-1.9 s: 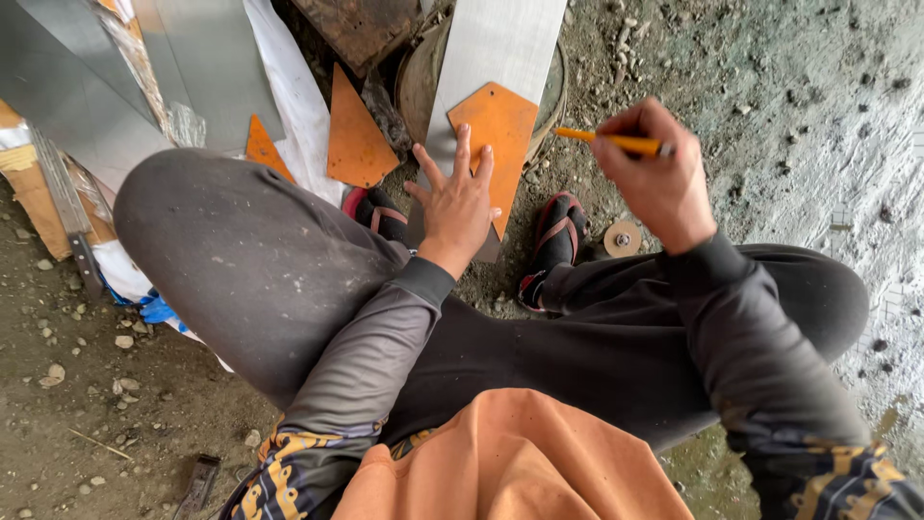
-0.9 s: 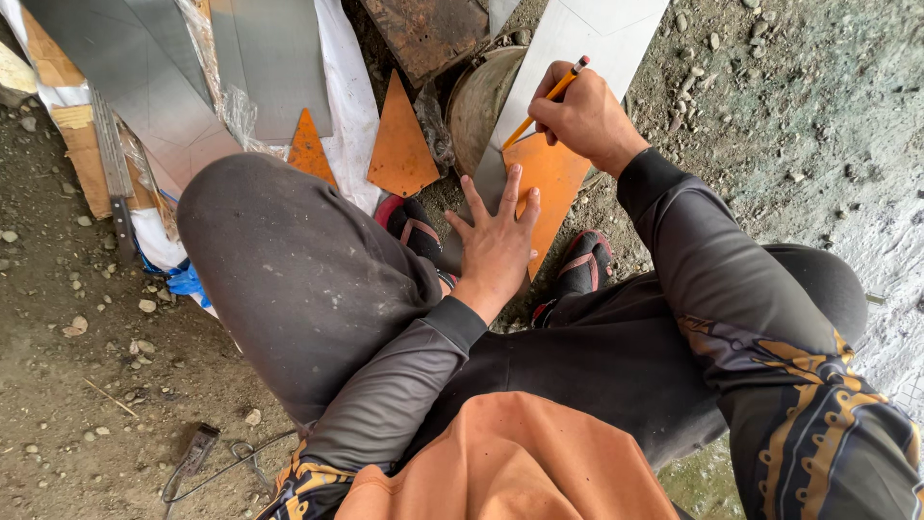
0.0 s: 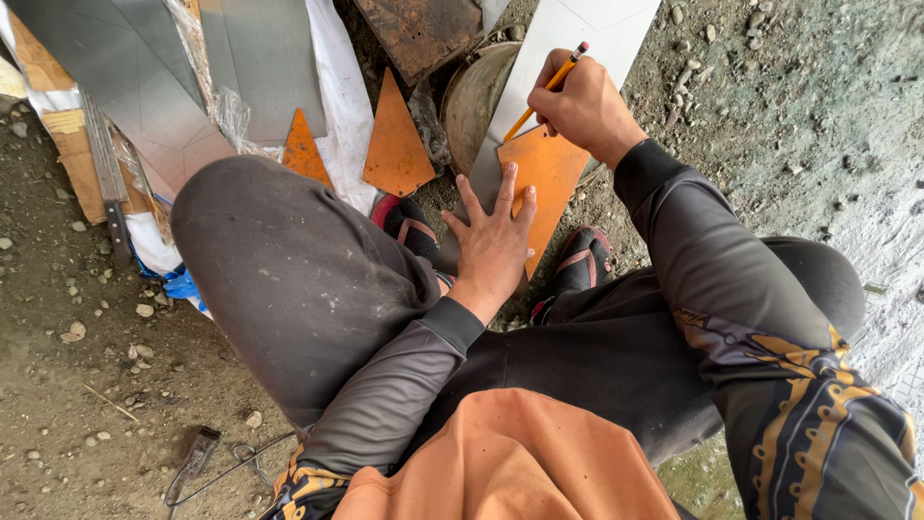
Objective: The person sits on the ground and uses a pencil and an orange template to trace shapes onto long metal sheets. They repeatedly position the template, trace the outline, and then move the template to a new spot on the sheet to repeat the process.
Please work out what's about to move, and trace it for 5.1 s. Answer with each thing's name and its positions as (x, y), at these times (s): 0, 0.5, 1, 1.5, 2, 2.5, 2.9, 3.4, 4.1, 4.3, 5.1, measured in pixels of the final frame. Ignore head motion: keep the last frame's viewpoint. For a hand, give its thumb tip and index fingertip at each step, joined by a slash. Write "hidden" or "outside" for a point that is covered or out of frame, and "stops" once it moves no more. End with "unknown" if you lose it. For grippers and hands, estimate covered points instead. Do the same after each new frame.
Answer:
yellow pencil: (544, 92) (600, 88) (605, 95) (628, 108) (619, 118) (607, 114) (585, 128) (582, 127) (609, 117) (621, 125) (613, 133)
right hand: (535, 97)/(541, 101) (592, 88)/(599, 89) (597, 95)/(603, 97) (620, 104)/(628, 103) (610, 114)/(618, 116) (594, 123)/(592, 112) (555, 155)/(568, 121) (554, 155)/(565, 122) (595, 117)/(593, 103) (620, 122)/(617, 117) (610, 127)/(605, 129)

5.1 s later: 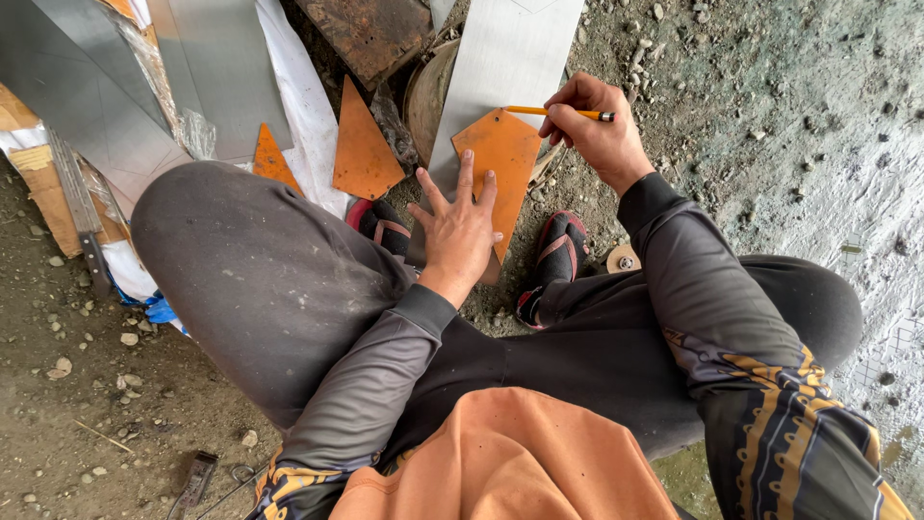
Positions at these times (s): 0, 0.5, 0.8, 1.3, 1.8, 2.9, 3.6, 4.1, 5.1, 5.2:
yellow pencil: (559, 113) (616, 167) (564, 231) (627, 189) (599, 196) (485, 195) (600, 195) (597, 208) (569, 190) (567, 190)
large orange kite-shaped template: (498, 165) (498, 165) (517, 195) (584, 142) (549, 156) (326, 115) stops
small stained orange template: (270, 160) (270, 160) (270, 160) (270, 160) (270, 160) (259, 164) (269, 197) (359, 88) (518, 116) (517, 116)
long silver metal sheet: (513, 61) (513, 61) (513, 61) (507, 62) (493, 88) (491, 61) stops
left hand: (498, 238)/(490, 174) (497, 239)/(491, 177) (518, 253)/(513, 203) (459, 208)/(447, 215) (449, 183)/(454, 197) (268, 184)/(239, 174) (275, 190)/(249, 182) (345, 100)/(332, 108) (451, 195)/(449, 217) (451, 200)/(441, 225)
right hand: (555, 108)/(551, 110) (610, 152)/(611, 162) (538, 186)/(548, 215) (612, 138)/(610, 152) (572, 153)/(570, 167) (460, 192)/(463, 178) (580, 181)/(583, 176) (577, 163)/(558, 159) (553, 144)/(546, 147) (550, 144)/(544, 145)

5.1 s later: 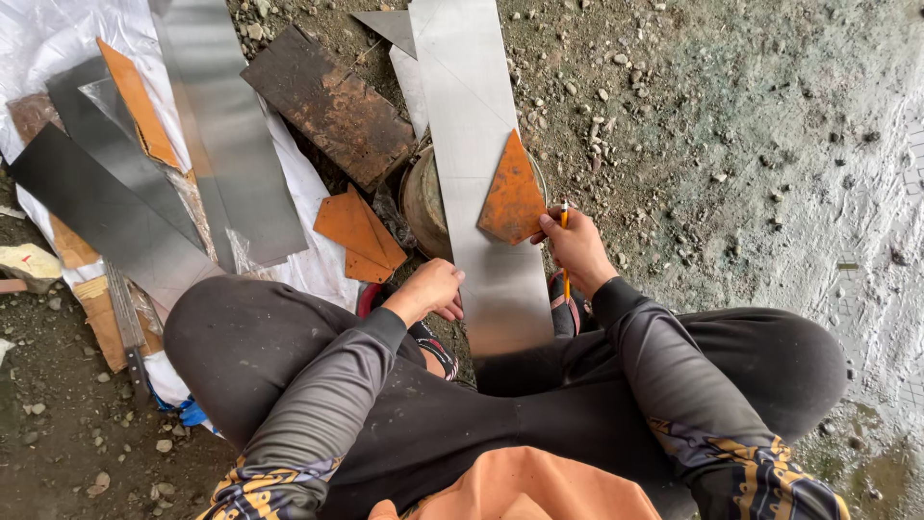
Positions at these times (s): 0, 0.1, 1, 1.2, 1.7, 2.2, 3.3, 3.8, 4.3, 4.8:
yellow pencil: (566, 253) (564, 253) (549, 224) (549, 224) (551, 224) (548, 219) (536, 216) (544, 218) stops
left hand: (464, 270)/(464, 290) (464, 275)/(458, 298) (483, 227)/(484, 192) stops

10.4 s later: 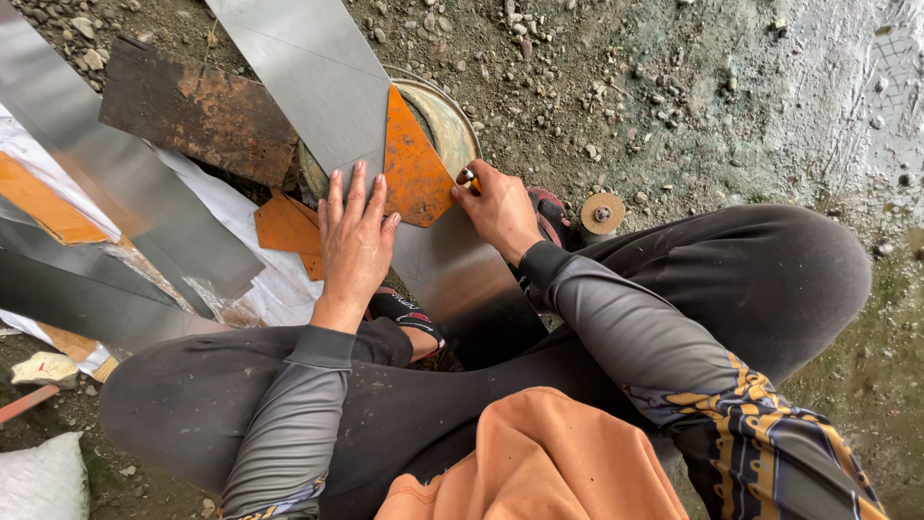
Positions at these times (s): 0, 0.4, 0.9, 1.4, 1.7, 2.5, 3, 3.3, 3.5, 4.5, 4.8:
left hand: (398, 218)/(383, 178) (400, 216)/(385, 176) (403, 215)/(386, 175) (400, 216)/(384, 176) (396, 217)/(378, 177) (394, 218)/(397, 172) (414, 190)/(409, 177) (414, 179)/(406, 138) (420, 185)/(407, 143) (419, 211)/(404, 153) (419, 210)/(404, 153)
right hand: (456, 188)/(466, 179) (456, 186)/(465, 180) (459, 188)/(452, 159) (457, 185)/(451, 159) (454, 190)/(449, 161) (457, 197)/(443, 168) (451, 200)/(435, 171) (450, 199)/(432, 171) (450, 199)/(433, 171) (456, 197)/(441, 159) (455, 198)/(440, 159)

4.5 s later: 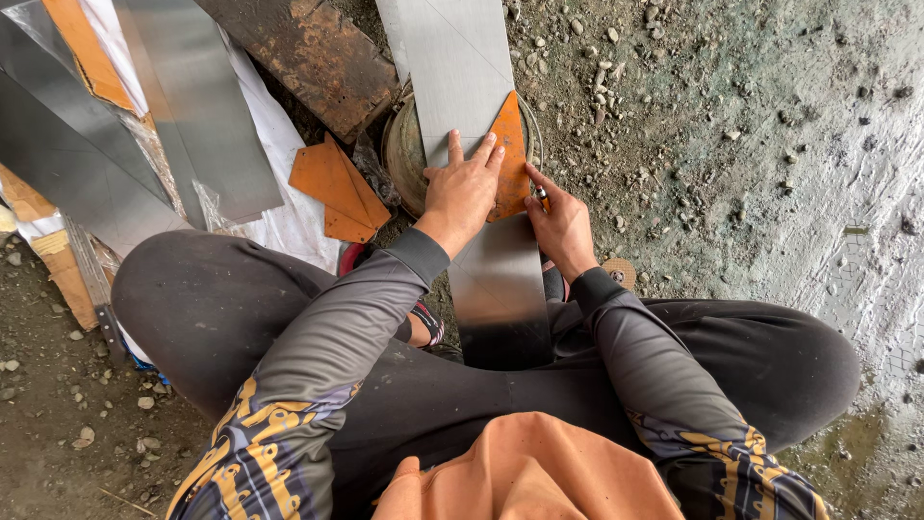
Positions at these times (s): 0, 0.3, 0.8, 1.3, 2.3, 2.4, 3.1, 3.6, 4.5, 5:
yellow pencil: (544, 201) (544, 201) (543, 200) (543, 198) (546, 197) (546, 197) (545, 197) (543, 201) (589, 185) (545, 227)
left hand: (489, 200)/(499, 144) (488, 198)/(499, 144) (486, 198)/(497, 142) (489, 198)/(497, 142) (489, 198)/(498, 142) (488, 197)/(499, 140) (490, 199)/(499, 142) (485, 186)/(496, 145) (479, 185)/(487, 142) (479, 172)/(485, 140)
right hand: (531, 200)/(531, 162) (530, 200)/(530, 162) (530, 198)/(529, 162) (531, 198)/(529, 161) (531, 199)/(533, 159) (530, 198)/(533, 159) (531, 199)/(533, 159) (527, 199)/(529, 159) (610, 162)/(576, 170) (545, 215)/(546, 226)

